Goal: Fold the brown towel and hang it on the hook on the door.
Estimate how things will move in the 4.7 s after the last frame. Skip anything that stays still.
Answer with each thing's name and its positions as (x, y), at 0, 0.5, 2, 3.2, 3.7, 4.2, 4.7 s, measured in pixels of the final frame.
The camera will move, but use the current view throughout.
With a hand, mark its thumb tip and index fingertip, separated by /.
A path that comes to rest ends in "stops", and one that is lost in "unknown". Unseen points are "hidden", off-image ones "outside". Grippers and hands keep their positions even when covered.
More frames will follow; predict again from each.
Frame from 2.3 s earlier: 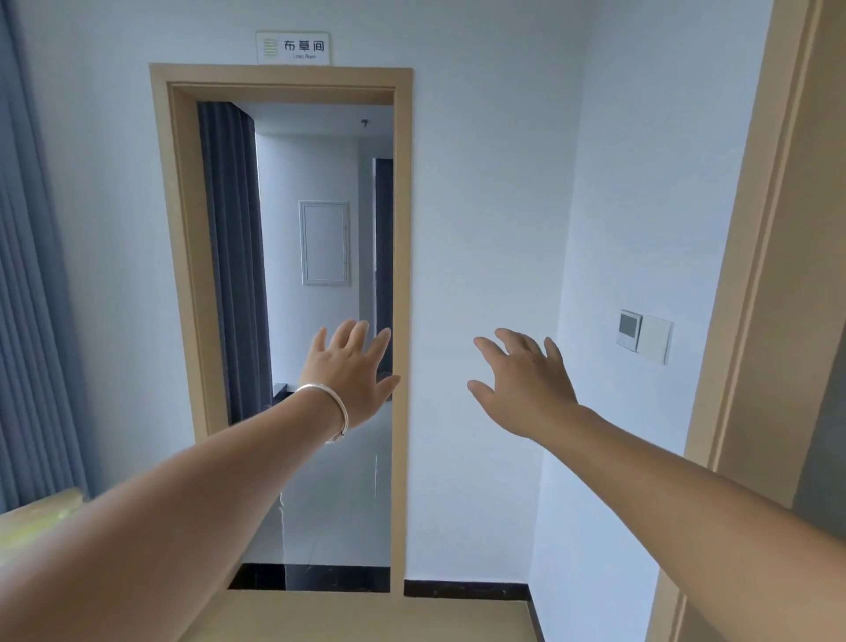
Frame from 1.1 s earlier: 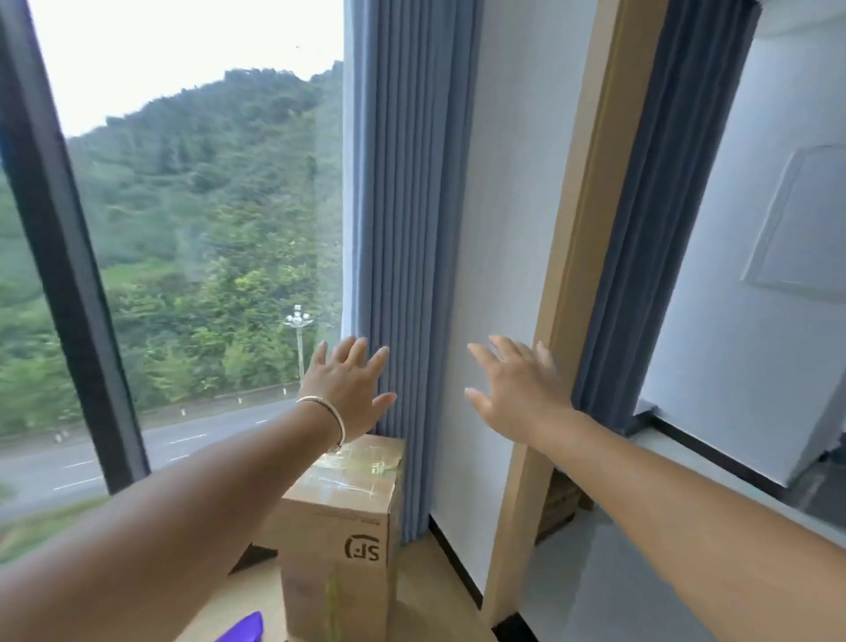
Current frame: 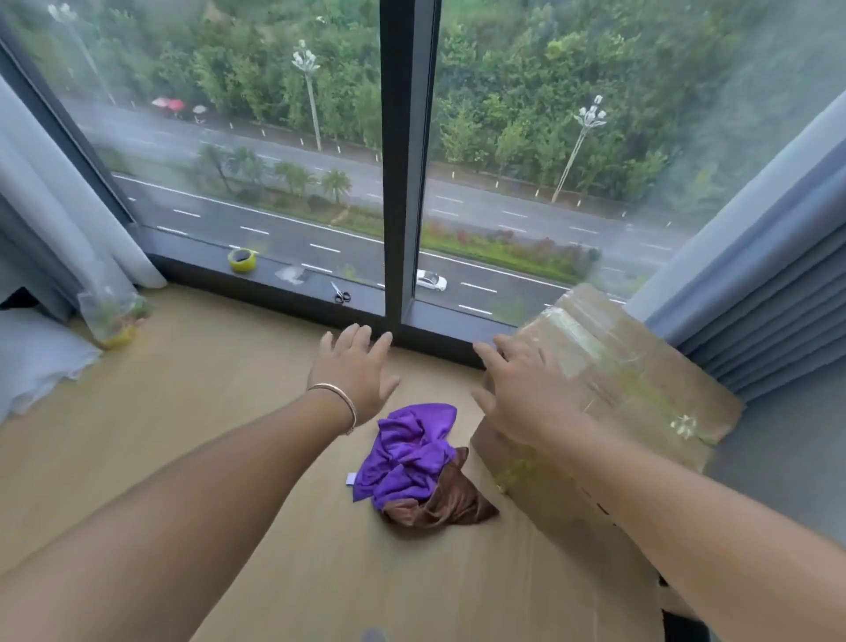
brown towel: (444, 502) (444, 502) (409, 492) (269, 535) (269, 535) (270, 530) (235, 590)
left hand: (398, 369)/(387, 325) (389, 503)/(380, 475) (369, 472)/(371, 473) outside outside (333, 633)/outside outside
right hand: (471, 384)/(475, 339) (457, 502)/(457, 475) (459, 476)/(464, 474) (316, 592)/(310, 590) (309, 568)/(301, 567) (275, 573)/(270, 572) (257, 565)/(256, 568)

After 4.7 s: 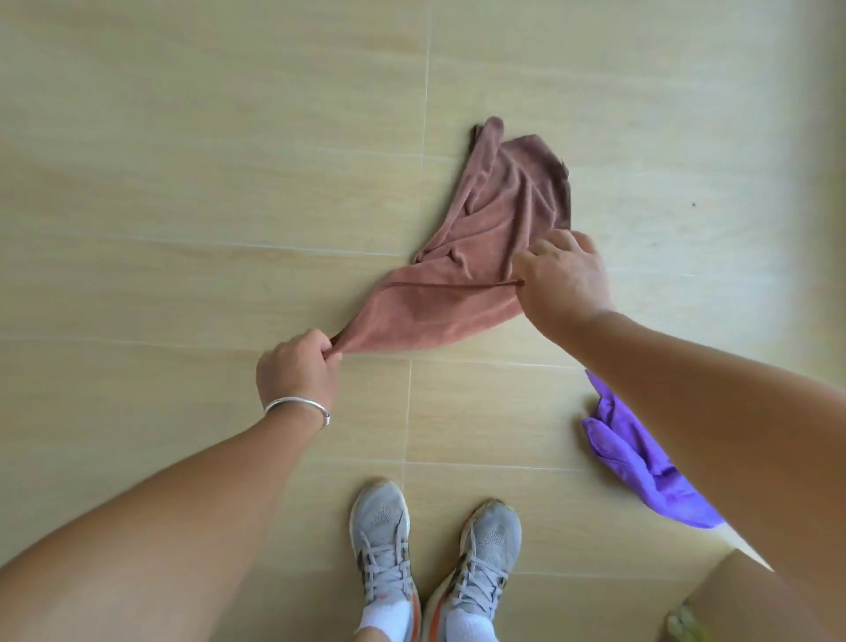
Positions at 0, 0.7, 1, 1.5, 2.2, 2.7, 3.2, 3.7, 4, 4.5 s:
brown towel: (476, 252) outside hidden (407, 478) (413, 481) (423, 436) (426, 381) stops

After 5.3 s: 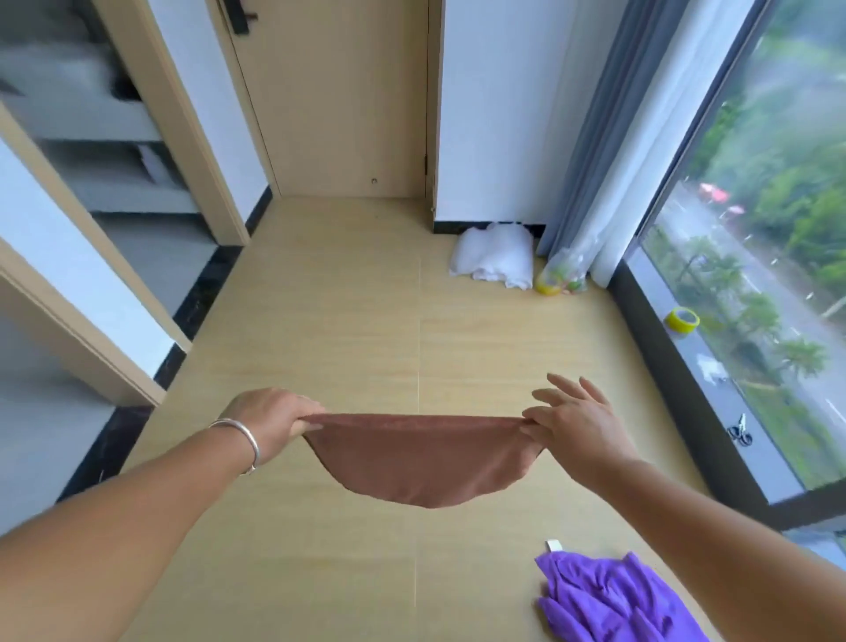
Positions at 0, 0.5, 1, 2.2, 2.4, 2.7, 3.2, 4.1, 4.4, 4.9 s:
brown towel: (423, 457) (375, 140) outside outside outside outside outside outside stops
left hand: (322, 419)/(329, 422) outside unknown
right hand: (522, 420)/(516, 416) outside unknown

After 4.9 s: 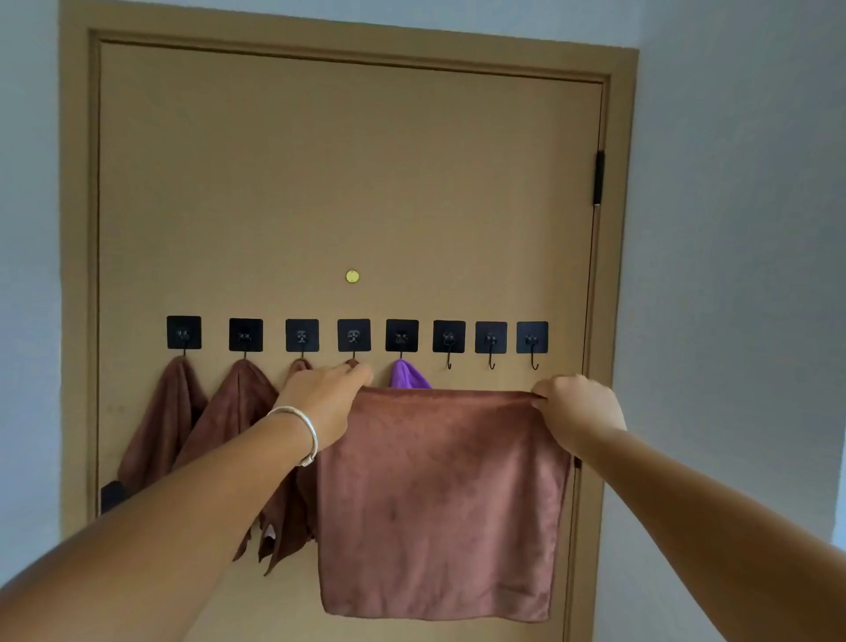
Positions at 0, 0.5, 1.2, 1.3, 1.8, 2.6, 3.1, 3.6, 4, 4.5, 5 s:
brown towel: (442, 503) (459, 447) (452, 421) (451, 423) (443, 443) (454, 453) (455, 454) (451, 450) (451, 450) hidden hidden
left hand: (327, 394)/(361, 388) (391, 373)/(423, 372) (391, 366)/(435, 353) (391, 376)/(426, 360) (430, 409)/(435, 395) (438, 423)/(439, 413) (428, 410)/(430, 399) (487, 361)/(494, 333) (571, 379)/(581, 339) outside unknown
right hand: (539, 391)/(543, 407) (515, 370)/(500, 376) (491, 358)/(480, 360) (487, 361)/(480, 363) (468, 398)/(457, 385) (467, 411)/(453, 380) (466, 414)/(457, 387) (528, 384)/(517, 372) (624, 391)/(621, 362) outside unknown

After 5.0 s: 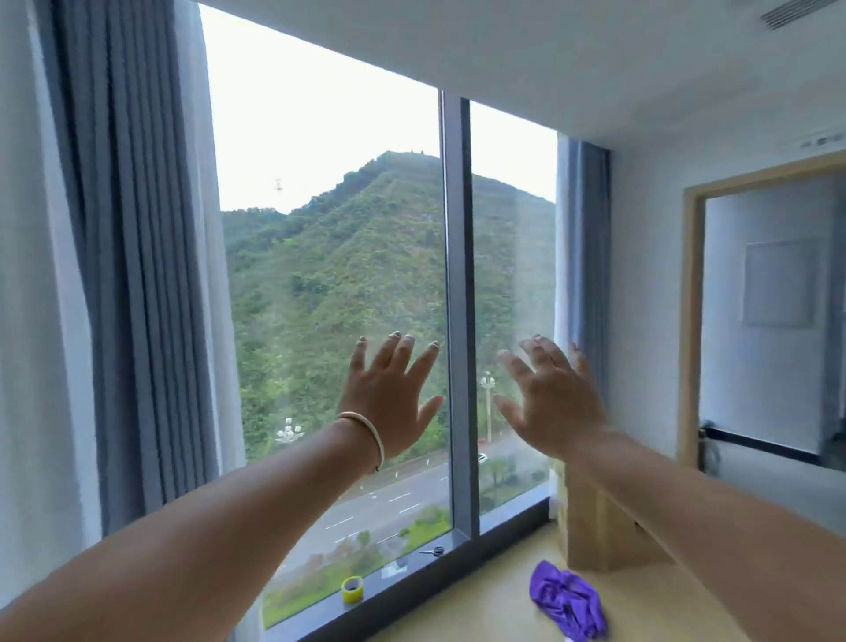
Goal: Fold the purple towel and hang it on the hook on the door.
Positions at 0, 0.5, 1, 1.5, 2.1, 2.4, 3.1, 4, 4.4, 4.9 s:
left hand: (443, 391)/(435, 335) (763, 399)/(744, 343) outside outside outside outside (833, 345)/(825, 328) (640, 365)/(626, 354) (600, 400)/(584, 391) (579, 494)/(562, 492)
right hand: (493, 395)/(502, 349) (845, 413)/outside outside outside outside outside outside (657, 364)/(648, 355) (613, 399)/(601, 392) (589, 480)/(579, 478)

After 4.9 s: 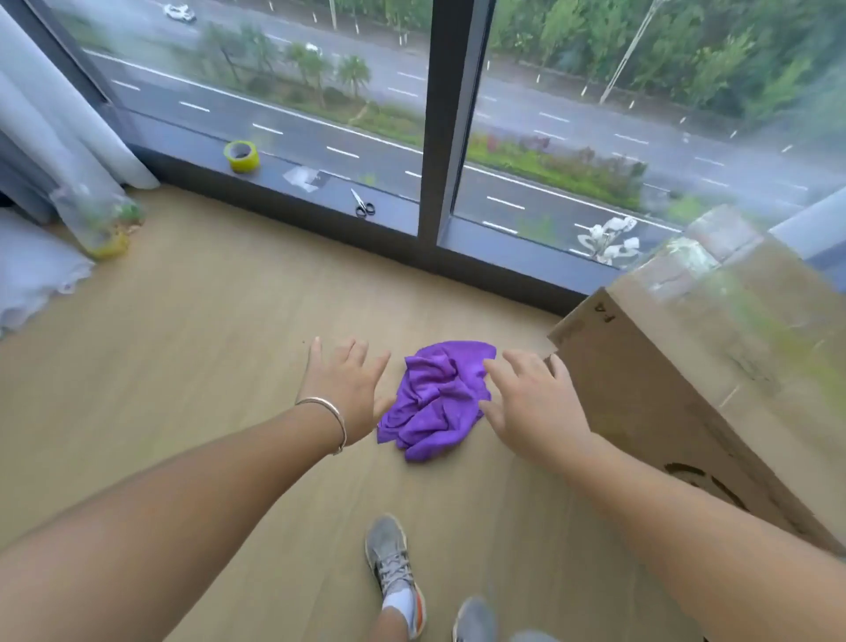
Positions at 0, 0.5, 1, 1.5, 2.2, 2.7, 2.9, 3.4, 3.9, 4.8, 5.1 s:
purple towel: (434, 417) (434, 417) (434, 418) (390, 421) (256, 478) (256, 478) (256, 478) (239, 472) (150, 488) (11, 525) outside
left hand: (394, 386)/(386, 338) (412, 450)/(401, 430) (407, 436)/(404, 436) (359, 404)/(358, 405) (239, 543)/(233, 537) (289, 536)/(283, 529) (316, 508)/(311, 503) (274, 486)/(264, 486) (53, 467)/(62, 466) outside outside
right hand: (482, 400)/(489, 366) (443, 440)/(446, 420) (446, 416)/(448, 419) (401, 421)/(395, 391) (295, 464)/(289, 438) (311, 481)/(304, 470) (328, 474)/(318, 469) (260, 470)/(263, 468) (90, 443)/(87, 437) outside outside

